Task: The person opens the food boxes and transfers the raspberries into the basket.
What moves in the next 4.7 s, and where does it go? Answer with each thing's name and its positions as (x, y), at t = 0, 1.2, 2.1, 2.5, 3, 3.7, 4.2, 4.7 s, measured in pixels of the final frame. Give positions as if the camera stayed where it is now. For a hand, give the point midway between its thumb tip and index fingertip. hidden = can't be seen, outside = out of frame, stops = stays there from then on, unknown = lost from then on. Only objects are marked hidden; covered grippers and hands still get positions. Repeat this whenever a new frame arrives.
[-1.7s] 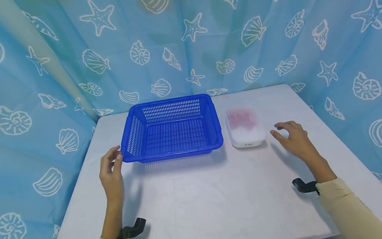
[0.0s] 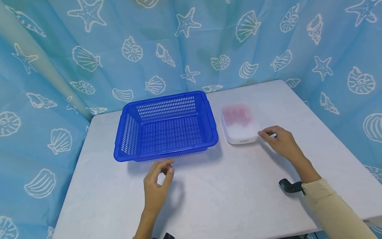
left hand: (177, 164) (219, 165) (226, 153) (229, 149) (230, 143) (233, 138) (233, 135) (236, 136)

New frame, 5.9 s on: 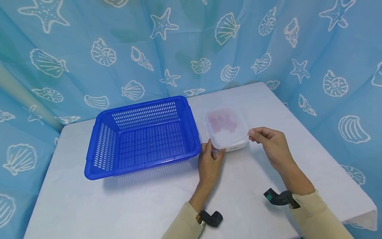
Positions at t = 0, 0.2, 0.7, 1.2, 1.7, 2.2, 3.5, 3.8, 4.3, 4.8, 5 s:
translucent plastic box lid: (228, 127) (230, 127) (238, 124) (248, 117) (256, 116) (253, 118) (249, 116) (248, 117) (249, 120) (250, 124) (251, 125)
right hand: (250, 132) (253, 132) (264, 128) (270, 125) (276, 125) (268, 125) (263, 128) (262, 128) (258, 134) (252, 140) (251, 142)

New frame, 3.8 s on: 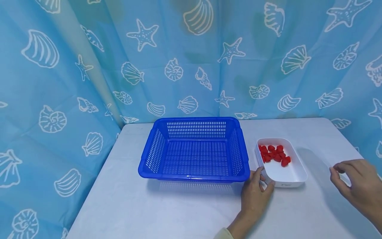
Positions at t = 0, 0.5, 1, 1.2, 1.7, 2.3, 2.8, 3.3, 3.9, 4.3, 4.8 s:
translucent plastic box lid: (314, 153) (313, 156) (314, 160) (315, 162) (316, 165) stops
left hand: (268, 172) (268, 172) (268, 172) (269, 172) (269, 172) (267, 174) (271, 186) (262, 193) (238, 193) (229, 188) (215, 184)
right hand: (331, 168) (323, 174) (313, 179) (311, 181) (309, 185) (307, 187) (310, 181) (313, 175) (308, 172) (305, 170) (300, 170)

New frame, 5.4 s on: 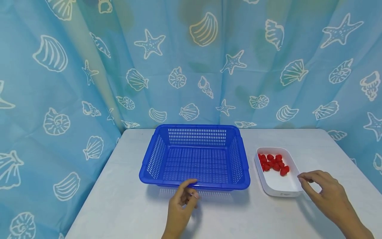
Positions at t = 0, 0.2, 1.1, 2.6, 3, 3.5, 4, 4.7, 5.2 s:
left hand: (200, 185) (193, 182) (167, 176) (143, 168) (146, 168) stops
right hand: (296, 178) (296, 177) (292, 177) (291, 175) (291, 171) (289, 169) (284, 170) stops

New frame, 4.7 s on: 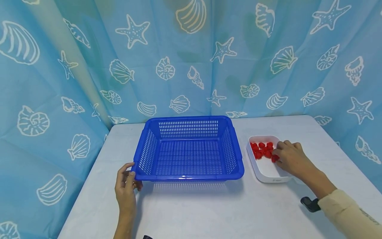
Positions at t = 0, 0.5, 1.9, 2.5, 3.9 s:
red raspberry: (275, 158) (274, 159) (264, 151) (252, 148) (222, 169)
right hand: (274, 159) (273, 160) (264, 152) (254, 149) (236, 150)

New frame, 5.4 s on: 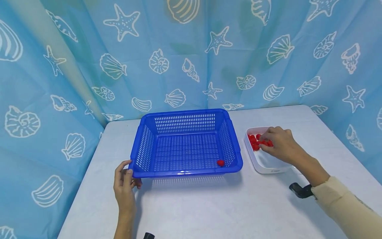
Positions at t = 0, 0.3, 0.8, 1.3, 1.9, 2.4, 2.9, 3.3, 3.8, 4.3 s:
red raspberry: (263, 146) (263, 146) (263, 146) (258, 145) (259, 147) (260, 146) (261, 146) (260, 145) (254, 144) (245, 146)
right hand: (260, 144) (260, 147) (258, 148) (258, 149) (261, 150) (265, 149) (265, 148) (264, 146) (259, 145) (249, 146)

